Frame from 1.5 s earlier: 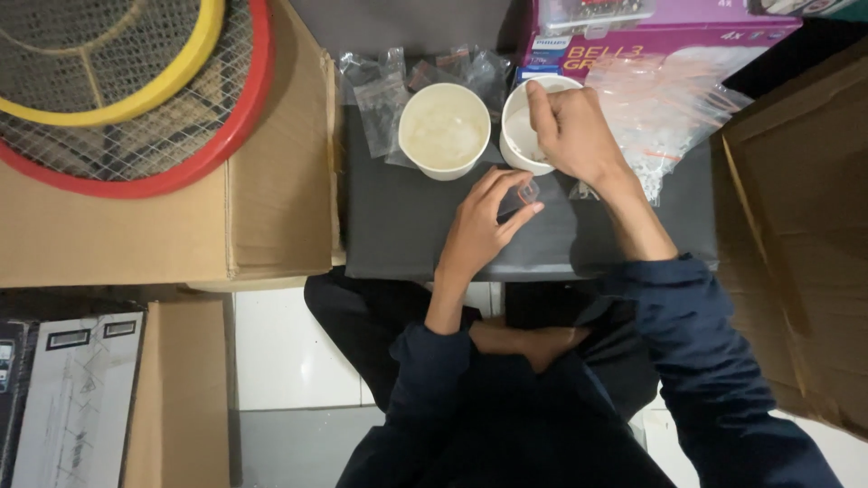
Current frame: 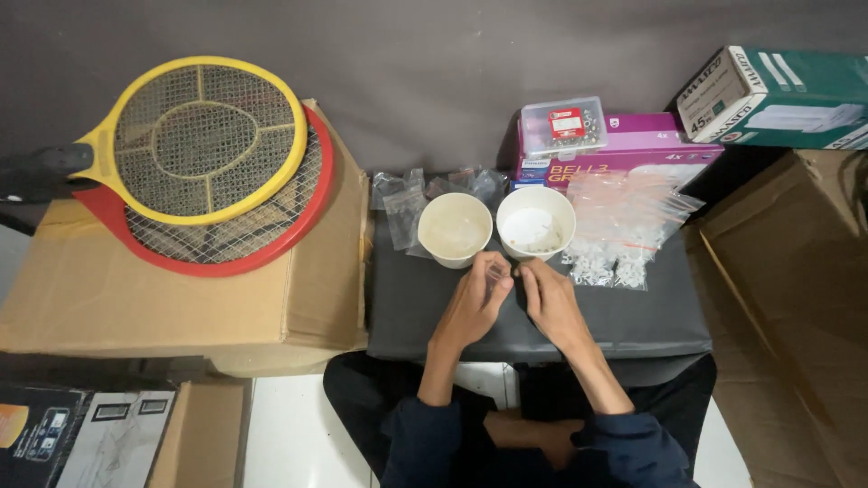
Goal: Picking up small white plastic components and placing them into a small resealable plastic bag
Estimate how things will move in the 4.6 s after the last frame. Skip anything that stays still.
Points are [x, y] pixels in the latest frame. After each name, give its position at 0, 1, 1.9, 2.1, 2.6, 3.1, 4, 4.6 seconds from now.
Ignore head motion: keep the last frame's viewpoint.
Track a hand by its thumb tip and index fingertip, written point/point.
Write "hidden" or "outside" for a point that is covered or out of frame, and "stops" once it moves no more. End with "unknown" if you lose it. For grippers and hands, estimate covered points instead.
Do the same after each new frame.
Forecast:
handful of small white plastic clips: hidden [527, 311] hidden hidden [524, 290] [513, 295] [503, 303] [519, 288]
right hand: [525, 268]/[518, 279] [510, 312]/[503, 279] [514, 300]/[502, 289] [520, 293]/[502, 281] [543, 287]/[527, 274] [554, 308]/[526, 268] [490, 316]/[496, 281] [540, 334]/[537, 304]

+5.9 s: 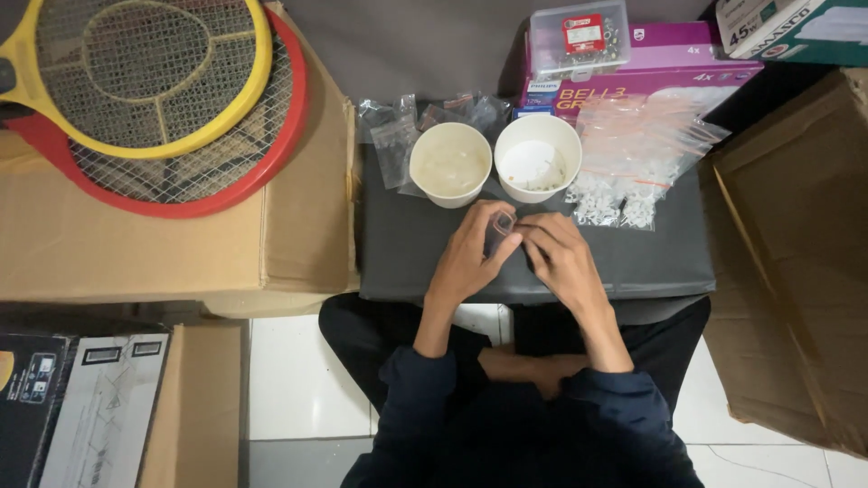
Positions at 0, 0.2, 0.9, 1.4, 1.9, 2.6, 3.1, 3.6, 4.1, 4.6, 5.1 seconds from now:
small clear resealable plastic bag: [499, 228] [505, 232] [507, 243] [500, 238] [504, 239] [507, 236] [515, 241] stops
left hand: [522, 239]/[510, 211] [524, 244]/[519, 209] [519, 245]/[523, 213] [514, 234]/[522, 212] [520, 245]/[518, 200] [524, 247]/[516, 193] [533, 261]/[530, 221] stops
right hand: [523, 232]/[517, 234] [528, 231]/[515, 227] [513, 244]/[511, 240] [569, 242]/[556, 210] [556, 235]/[550, 230] [562, 225]/[554, 219] [564, 222]/[559, 219] [552, 228]/[560, 223] [564, 235]/[556, 215] [559, 233]/[561, 228] [551, 236]/[550, 227]

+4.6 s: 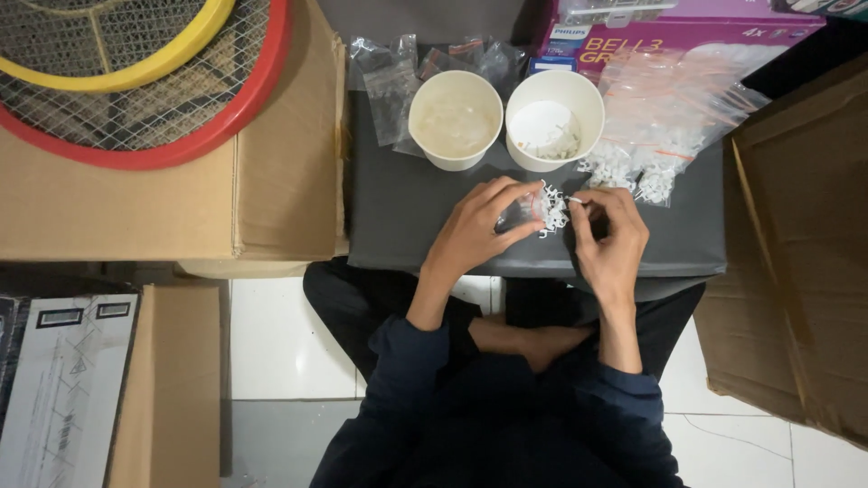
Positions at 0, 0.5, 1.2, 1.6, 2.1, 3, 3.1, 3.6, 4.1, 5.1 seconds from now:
right hand: [571, 203]/[574, 197] [562, 206]/[564, 196] [552, 214]/[555, 202] [555, 210]/[555, 204] [564, 206]/[559, 205] [578, 201]/[565, 191] [577, 199]/[574, 188] [549, 207]/[566, 184] [574, 199]/[577, 173] [554, 199]/[556, 186]

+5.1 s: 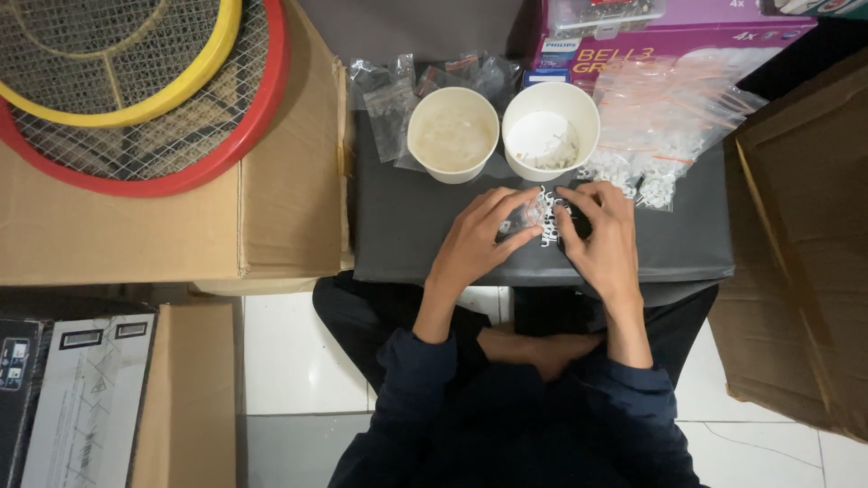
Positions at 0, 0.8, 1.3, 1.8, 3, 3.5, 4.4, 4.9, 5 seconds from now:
right hand: [556, 209]/[557, 196] [558, 224]/[555, 219] [567, 210]/[553, 196] [553, 218]/[541, 207] [563, 214]/[558, 210] [554, 218]/[566, 209] [609, 205]/[580, 189] [604, 214]/[605, 213] [601, 216]/[603, 213]

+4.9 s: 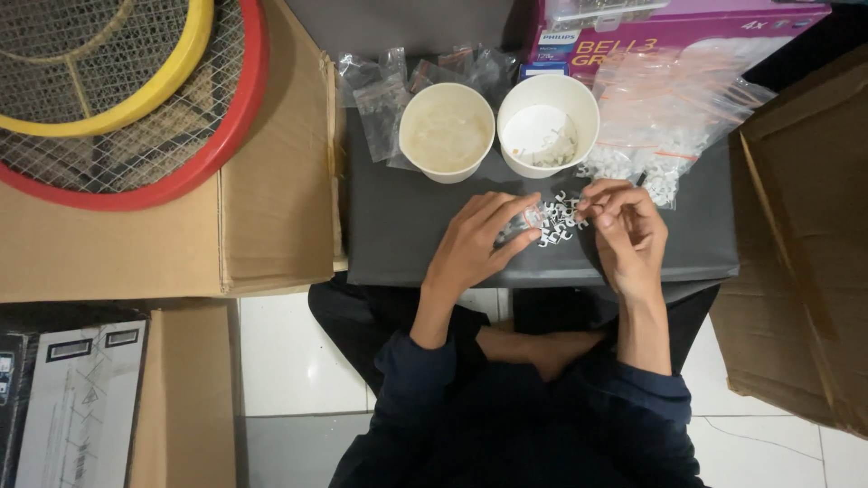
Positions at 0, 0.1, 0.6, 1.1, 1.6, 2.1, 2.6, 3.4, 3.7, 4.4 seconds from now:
right hand: [604, 214]/[605, 212] [601, 216]/[603, 212] [607, 215]/[605, 184] [585, 215]/[604, 174] [606, 219]/[598, 237] [601, 219]/[595, 239] [597, 219]/[592, 238] [608, 214]/[599, 235] [607, 219]/[616, 197] [633, 222]/[600, 175]

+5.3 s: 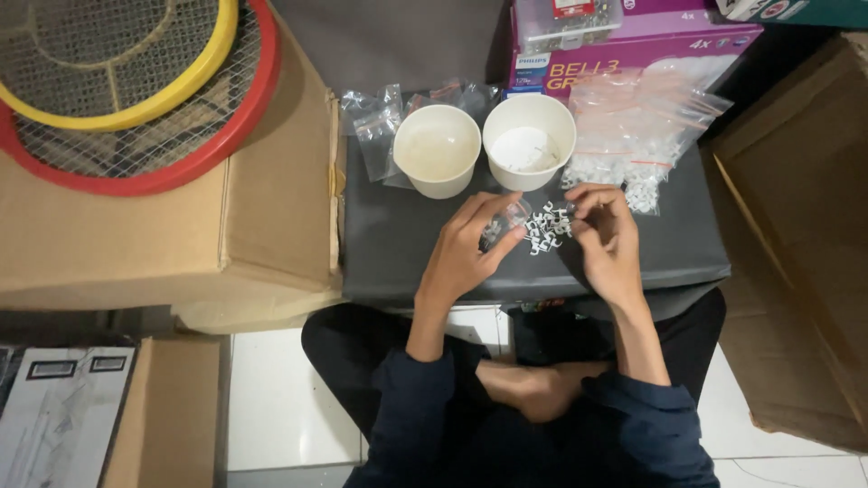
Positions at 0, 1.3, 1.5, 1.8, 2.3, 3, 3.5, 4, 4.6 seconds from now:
right hand: [573, 217]/[581, 218] [575, 213]/[575, 245] [570, 218]/[565, 235] [570, 219]/[557, 222] [571, 219]/[571, 239] stops

